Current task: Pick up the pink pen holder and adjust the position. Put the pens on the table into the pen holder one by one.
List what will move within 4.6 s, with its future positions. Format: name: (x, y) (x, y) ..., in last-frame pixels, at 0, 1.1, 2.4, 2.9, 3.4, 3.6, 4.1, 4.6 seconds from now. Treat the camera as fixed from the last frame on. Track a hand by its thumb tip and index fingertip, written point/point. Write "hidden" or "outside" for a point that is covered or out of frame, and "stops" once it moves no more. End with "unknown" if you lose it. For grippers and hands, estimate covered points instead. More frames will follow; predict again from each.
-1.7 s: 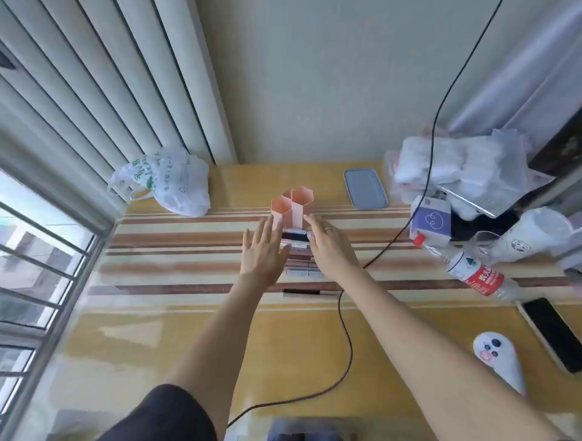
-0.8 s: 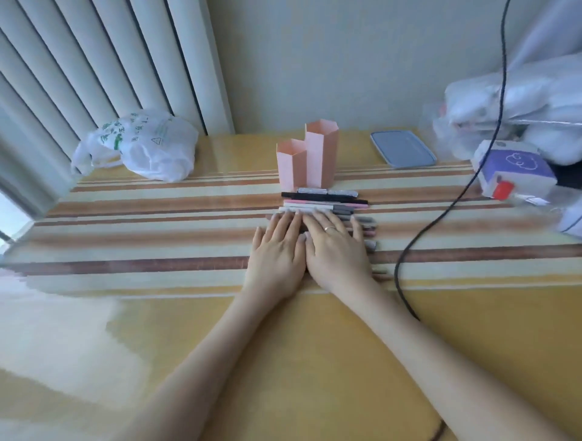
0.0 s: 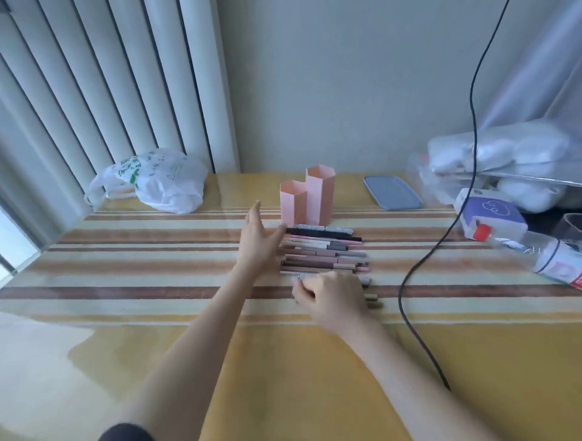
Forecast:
pink hexagonal pen holder: (307, 197) (224, 230) (261, 230) (269, 232) (262, 231) stops
slim pale pink pen: (350, 305) (331, 283) (312, 259) (311, 246) (282, 251) stops
black pen with gold cap: (346, 296) (346, 296) (346, 296) (346, 296) (346, 296) (328, 276) (334, 279) (303, 241)
left hand: (283, 224)/(257, 202) (227, 258)/(196, 245) (255, 268)/(245, 233) (263, 267)/(252, 233) (261, 265)/(245, 232) (261, 255)/(239, 231) (265, 252)/(239, 231) (267, 253)/(241, 230)
right hand: (297, 276)/(318, 302) (308, 279)/(308, 272) (308, 262)/(316, 233) (332, 239)/(344, 234) (332, 246)/(331, 236) (335, 272)/(333, 272) (348, 278)/(349, 272) (325, 256)/(326, 246)

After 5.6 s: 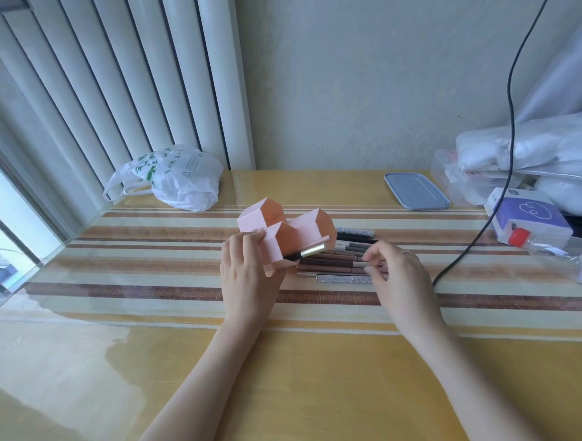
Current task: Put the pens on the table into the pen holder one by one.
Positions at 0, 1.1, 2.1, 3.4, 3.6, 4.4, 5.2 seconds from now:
black pen with gold cap: (299, 255) (299, 253) (299, 254) (301, 250) (300, 250) (288, 240) (299, 257)
glittery silver pen: (348, 279) (352, 255) (360, 252) (295, 257) (295, 257) (286, 245) (295, 264)
thin lavender pen with silver ends: (332, 275) (332, 275) (332, 275) (335, 295) (336, 296) (328, 272) (400, 232)
left hand: (289, 256)/(261, 232) (289, 256)/(260, 233) (290, 256)/(261, 232) (289, 259)/(261, 233) (289, 261)/(261, 234) (279, 259)/(248, 234) (276, 272)/(262, 235)
right hand: (370, 264)/(367, 258) (350, 250)/(354, 240) (364, 251)/(355, 249) (349, 289)/(342, 284) (340, 292)/(338, 283) (345, 282)/(335, 256) (430, 224)/(462, 219)

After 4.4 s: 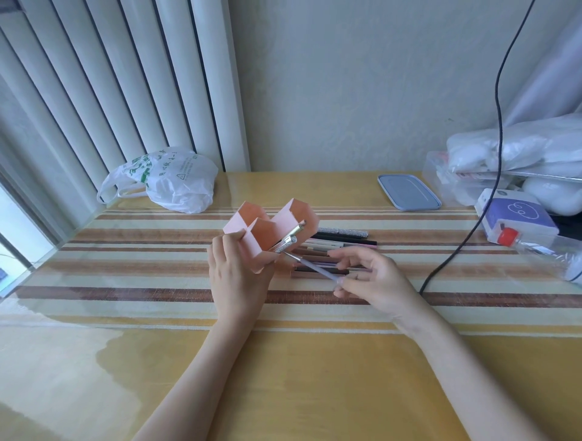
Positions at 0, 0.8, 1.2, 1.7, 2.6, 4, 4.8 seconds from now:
pink hexagonal pen holder: (267, 232) (279, 234) (284, 235) (273, 231) (269, 232) (274, 232) (269, 232)
black pen with gold cap: (283, 241) (294, 257) (297, 259) (288, 255) (286, 251) hidden hidden
glittery silver pen: (281, 246) (290, 265) (294, 267) (286, 262) (284, 258) (290, 261) (283, 254)
thin lavender pen with silver ends: (323, 272) (392, 233) (323, 255) (322, 242) (318, 238) hidden (316, 232)
dusty pink pen: (328, 278) (328, 278) (328, 278) (329, 277) (339, 256) (290, 251) (286, 244)
left hand: (274, 261)/(244, 235) (271, 273)/(257, 237) (272, 274)/(262, 237) (264, 270)/(251, 234) (272, 257)/(249, 233) (275, 266)/(255, 235) (273, 256)/(247, 233)
right hand: (340, 282)/(329, 257) (421, 224)/(452, 219) (355, 252)/(354, 255) (351, 276)/(344, 269) (359, 255)/(358, 252) (330, 261)/(314, 243) (355, 273)/(358, 270)

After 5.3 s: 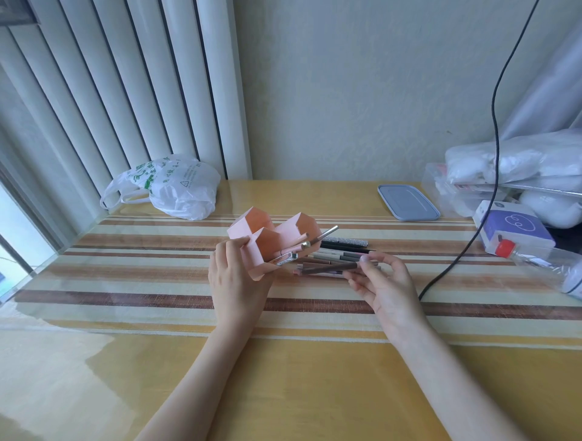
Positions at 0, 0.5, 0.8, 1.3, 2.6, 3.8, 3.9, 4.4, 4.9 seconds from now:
glittery silver pen: (283, 260) (287, 262) (294, 271) (294, 270) (277, 260) (285, 270) (282, 268) (275, 263) (275, 263)
thin lavender pen with silver ends: (315, 240) (319, 242) hidden hidden (316, 242) (325, 255) (323, 252) (316, 244) (317, 244)
dusty pink pen: (285, 251) (289, 253) (295, 264) hidden hidden hidden hidden hidden hidden
brown pen with silver cap: (339, 267) (351, 263) (348, 253) (290, 256) (277, 247) (286, 257) (283, 254) (276, 250) (276, 250)
silver pen with bright pink ends: (335, 275) (335, 275) (335, 275) hidden (348, 257) (318, 262) (317, 259) (314, 250) (314, 250)
mauve pink pen: hidden hidden hidden hidden (340, 268) hidden hidden (340, 268) (344, 257)
left hand: (274, 263)/(248, 240) (281, 263)/(251, 241) (277, 277)/(261, 241) (280, 271)/(260, 241) (268, 266)/(248, 238) (266, 276)/(254, 239) (269, 273)/(252, 238) (266, 267)/(247, 239) (267, 267)/(247, 239)
right hand: (359, 257)/(365, 253) (371, 252)/(382, 253) (375, 245)/(398, 246) (326, 269)/(319, 250) (380, 246)/(377, 244) (338, 266)/(344, 244) (347, 257)/(358, 244) (373, 275)/(372, 259) (381, 245)/(377, 246)

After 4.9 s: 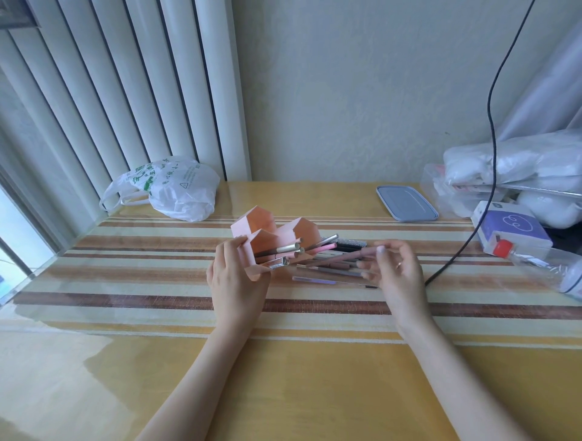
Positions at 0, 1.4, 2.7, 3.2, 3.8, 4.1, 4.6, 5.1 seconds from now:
pink hexagonal pen holder: (269, 239) (279, 246) (267, 239) stops
brown pen with silver cap: (276, 251) (296, 265) (274, 250) (278, 259) (277, 262) (270, 256) (266, 254) (272, 257)
silver pen with bright pink ends: (313, 251) hidden (310, 245) (315, 256) (316, 266) (311, 254) (306, 249) (312, 258)
mauve pink pen: (343, 257) (294, 281) (271, 263) (274, 274) (271, 277) (262, 270) (259, 268) (265, 272)
thin lilac pen with clear cap: (335, 282) hidden (328, 264) (365, 246) (324, 260) (313, 256) hidden hidden
lavender-gray pen with silver tips: hidden hidden hidden (345, 271) (340, 270) (338, 269) (339, 268) (383, 250)
left hand: (266, 268)/(247, 240) (272, 276)/(263, 245) (266, 269)/(242, 244) (267, 273)/(248, 244) (270, 273)/(248, 247) (274, 263)/(241, 247) (264, 264)/(238, 248) (276, 264)/(243, 247)
right hand: (380, 246)/(375, 247) (304, 285)/(308, 279) (354, 251)/(371, 231) (392, 239)/(416, 238) (347, 260)/(339, 249) (372, 279)/(364, 262) (367, 270)/(368, 271) (429, 231)/(449, 235)

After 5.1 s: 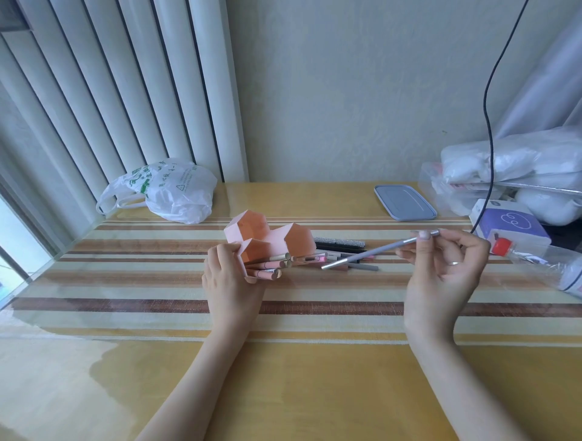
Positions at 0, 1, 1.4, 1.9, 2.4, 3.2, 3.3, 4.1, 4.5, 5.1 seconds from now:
pink hexagonal pen holder: (265, 243) (266, 243) (261, 243) (261, 243) (269, 246) (281, 248) (284, 248) (277, 246) stops
silver pen with bright pink ends: (310, 259) (310, 263) (305, 251) (305, 252) (318, 272) hidden hidden (322, 258) (317, 249) hidden
mauve pink pen: (263, 274) (265, 276) (259, 271) (257, 272) (272, 282) (286, 280) (290, 282) (278, 270) stops
thin lilac pen with clear cap: hidden (313, 254) (306, 247) (305, 247) hidden hidden hidden (325, 250) (318, 242) (322, 244)
lavender-gray pen with silver tips: (380, 250) (314, 250) (306, 242) (306, 243) (322, 261) hidden hidden (326, 246) (318, 238) (322, 240)
pink pen with silver band: (327, 266) (327, 266) (324, 270) (321, 266) (347, 244) (288, 264) (297, 266) (283, 254) (275, 249) (281, 250)
gray pen: (350, 266) (350, 266) (350, 266) (350, 266) (350, 266) hidden hidden (347, 277) (344, 257) (354, 243)
left hand: (273, 266)/(240, 249) (270, 270)/(242, 249) (263, 267)/(236, 251) (262, 268)/(236, 252) (265, 275)/(247, 249) (279, 283)/(259, 249) (280, 285)/(261, 251) (275, 278)/(252, 249) stops
right hand: (427, 231)/(447, 234) (369, 264)/(365, 245) (351, 278)/(345, 270) (346, 265)/(347, 262) (392, 246)/(393, 235) (320, 274)/(309, 259) (343, 263)/(333, 245) (371, 283)/(369, 279) (366, 256)/(368, 246) (385, 238)/(405, 235)

